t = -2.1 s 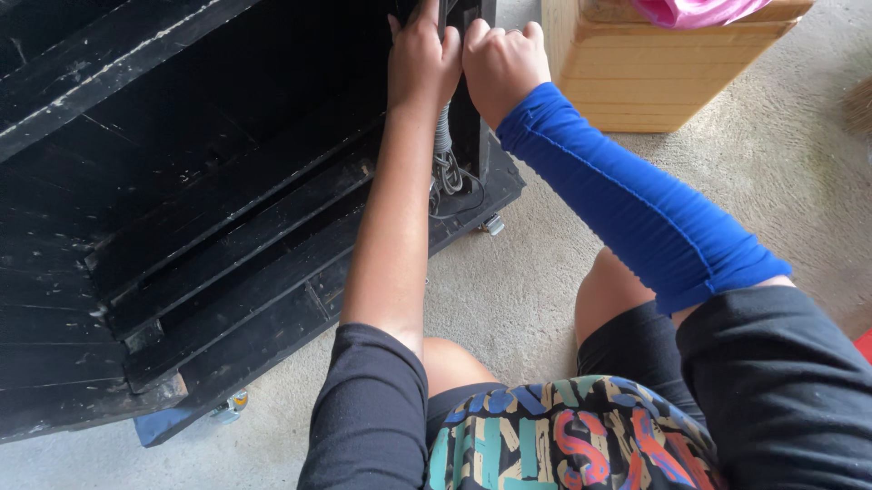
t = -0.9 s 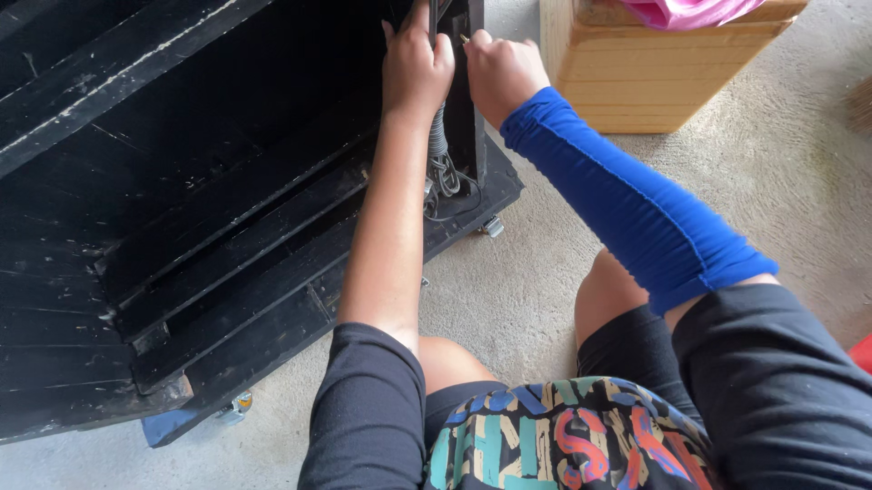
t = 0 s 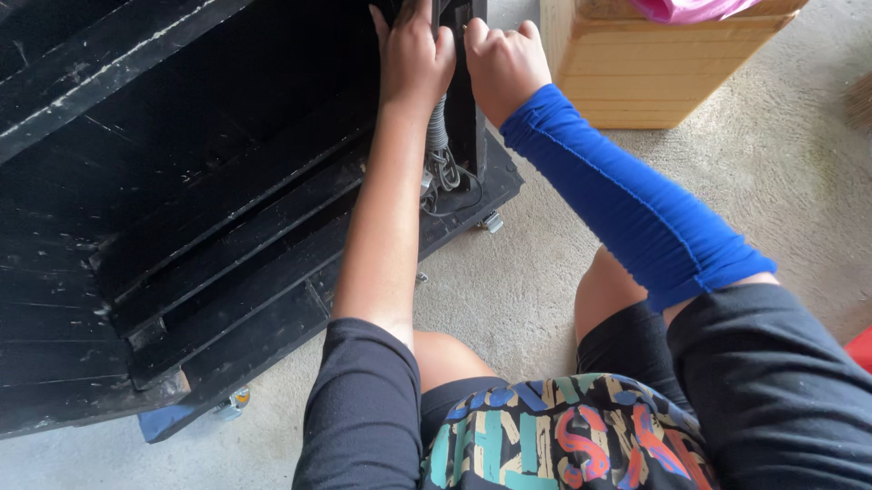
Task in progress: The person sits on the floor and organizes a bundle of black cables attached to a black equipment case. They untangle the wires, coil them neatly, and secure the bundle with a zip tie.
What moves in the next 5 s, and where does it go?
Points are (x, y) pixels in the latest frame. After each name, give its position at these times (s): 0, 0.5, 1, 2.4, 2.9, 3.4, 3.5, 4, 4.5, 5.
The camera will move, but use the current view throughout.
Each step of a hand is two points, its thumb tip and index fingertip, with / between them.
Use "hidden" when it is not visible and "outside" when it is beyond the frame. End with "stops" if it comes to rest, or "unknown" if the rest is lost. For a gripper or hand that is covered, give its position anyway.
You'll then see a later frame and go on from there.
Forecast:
left hand: (438, 26)/outside (440, 23)/outside (438, 28)/outside (432, 36)/outside (436, 30)/outside (434, 30)/outside (433, 29)/outside (439, 31)/(436, 11) (440, 31)/outside (432, 28)/outside
right hand: (487, 59)/(483, 49) (468, 22)/(460, 43) (482, 56)/(482, 51) (470, 34)/(466, 60) (465, 40)/(463, 62) (460, 37)/(478, 35) (462, 62)/(478, 52) (461, 33)/(459, 43) (467, 57)/(481, 51) (468, 32)/(467, 56)

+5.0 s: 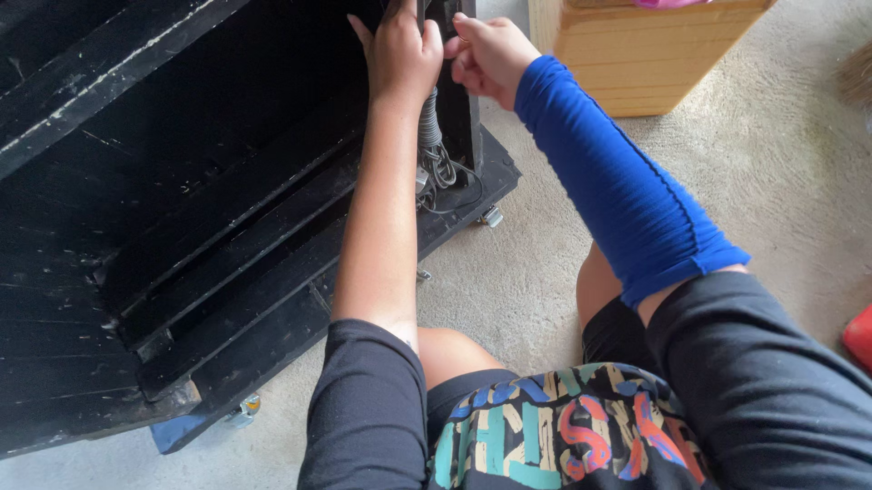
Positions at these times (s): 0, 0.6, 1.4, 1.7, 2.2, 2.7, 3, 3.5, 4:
left hand: (422, 19)/outside (427, 20)/outside (430, 19)/(426, 2) (429, 21)/outside (427, 21)/outside (423, 19)/outside (429, 19)/outside (424, 21)/(424, 18) (430, 15)/(429, 22)
right hand: (460, 20)/(460, 46) (458, 23)/(450, 34) (456, 41)/(453, 44) (459, 57)/(458, 44) (449, 12)/(454, 23) (451, 11)/(467, 23) (460, 37)/(463, 29) (456, 32)/(467, 28) (458, 32)/(459, 39)

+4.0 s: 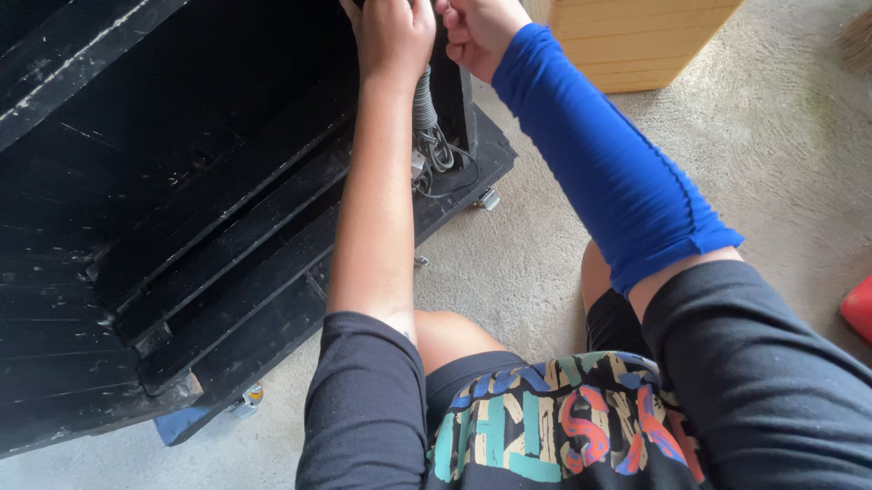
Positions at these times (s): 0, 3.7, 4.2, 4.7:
right hand: (446, 6)/(448, 13) (461, 31)/(466, 34) unknown

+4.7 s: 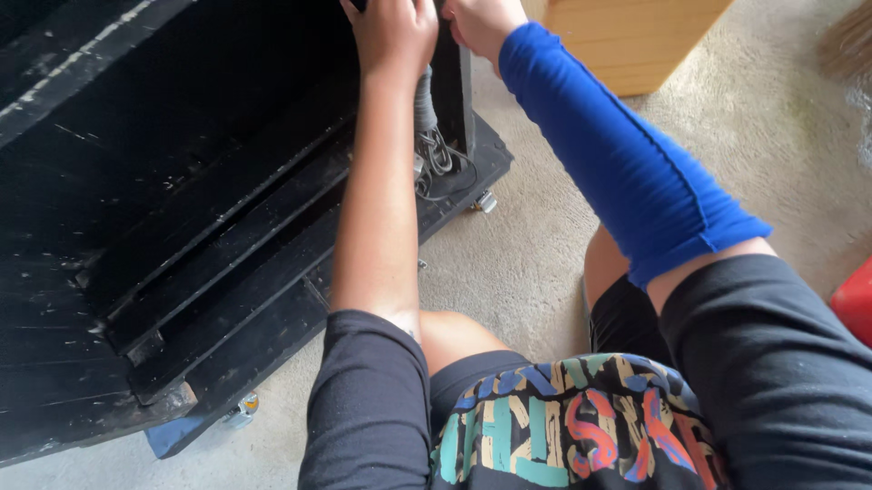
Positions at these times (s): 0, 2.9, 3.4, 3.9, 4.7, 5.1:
bundle of black and grey cables: (425, 108) hidden (404, 73) (415, 70) (433, 65) (420, 70)
right hand: (439, 2)/(451, 22) outside/(442, 17) outside/(443, 12) outside/(445, 7) outside/(456, 5) outside

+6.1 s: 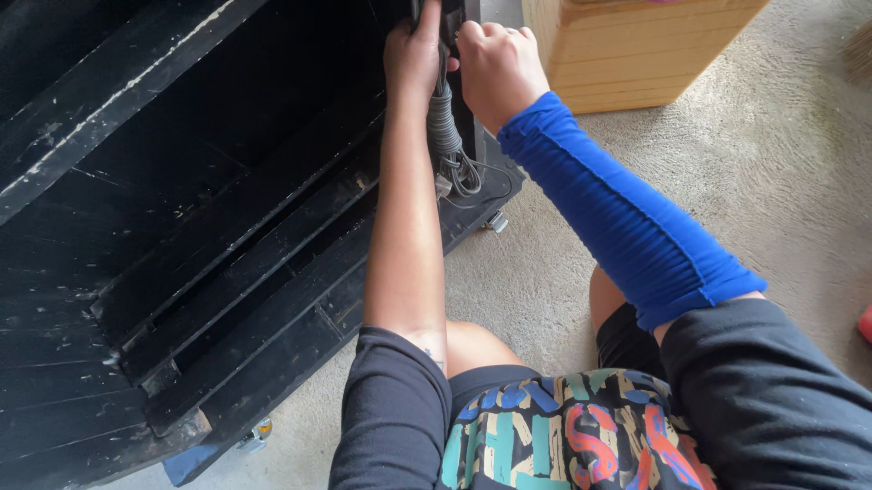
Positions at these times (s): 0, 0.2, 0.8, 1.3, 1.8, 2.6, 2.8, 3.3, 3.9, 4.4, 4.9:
left hand: outside/(444, 35) outside/(443, 32) outside/(436, 26) outside/(439, 26) outside/(437, 30) outside/(437, 22) outside/(436, 32) outside/(438, 23) outside/(444, 27) outside/(444, 23) outside/(437, 18)
right hand: (459, 51)/(473, 51) (458, 33)/(470, 45) (446, 53)/(468, 59) (456, 32)/(458, 53) (452, 38)/(464, 56) (457, 34)/(454, 58) (457, 30)/(453, 61) (464, 50)/(476, 62) (464, 32)/(472, 56) (465, 62)/(481, 54) (462, 36)/(448, 66)

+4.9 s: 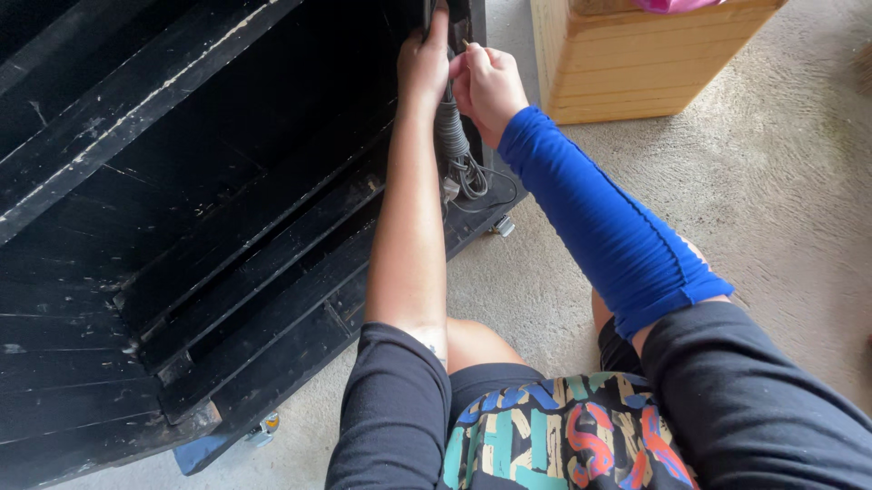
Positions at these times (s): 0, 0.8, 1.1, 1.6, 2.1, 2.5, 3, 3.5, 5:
bundle of black and grey cables: (452, 132) (452, 132) (455, 132) (455, 132) (454, 132) (454, 134) (487, 134) stops
left hand: (443, 1)/(447, 31) (443, 2)/(452, 42) outside/(448, 29) (445, 6)/(454, 42) (446, 7)/(455, 41) (449, 20)/(454, 57) (453, 155)/(432, 153) (490, 206)/(483, 198) (525, 277)/(518, 277)
right hand: (469, 47)/(455, 74) (460, 70)/(480, 58) (466, 36)/(462, 65) (478, 47)/(478, 80) (477, 49)/(484, 69) (505, 93)/(520, 93) (539, 149)/(548, 155) (580, 122)/(587, 131) (568, 203)/(565, 195)

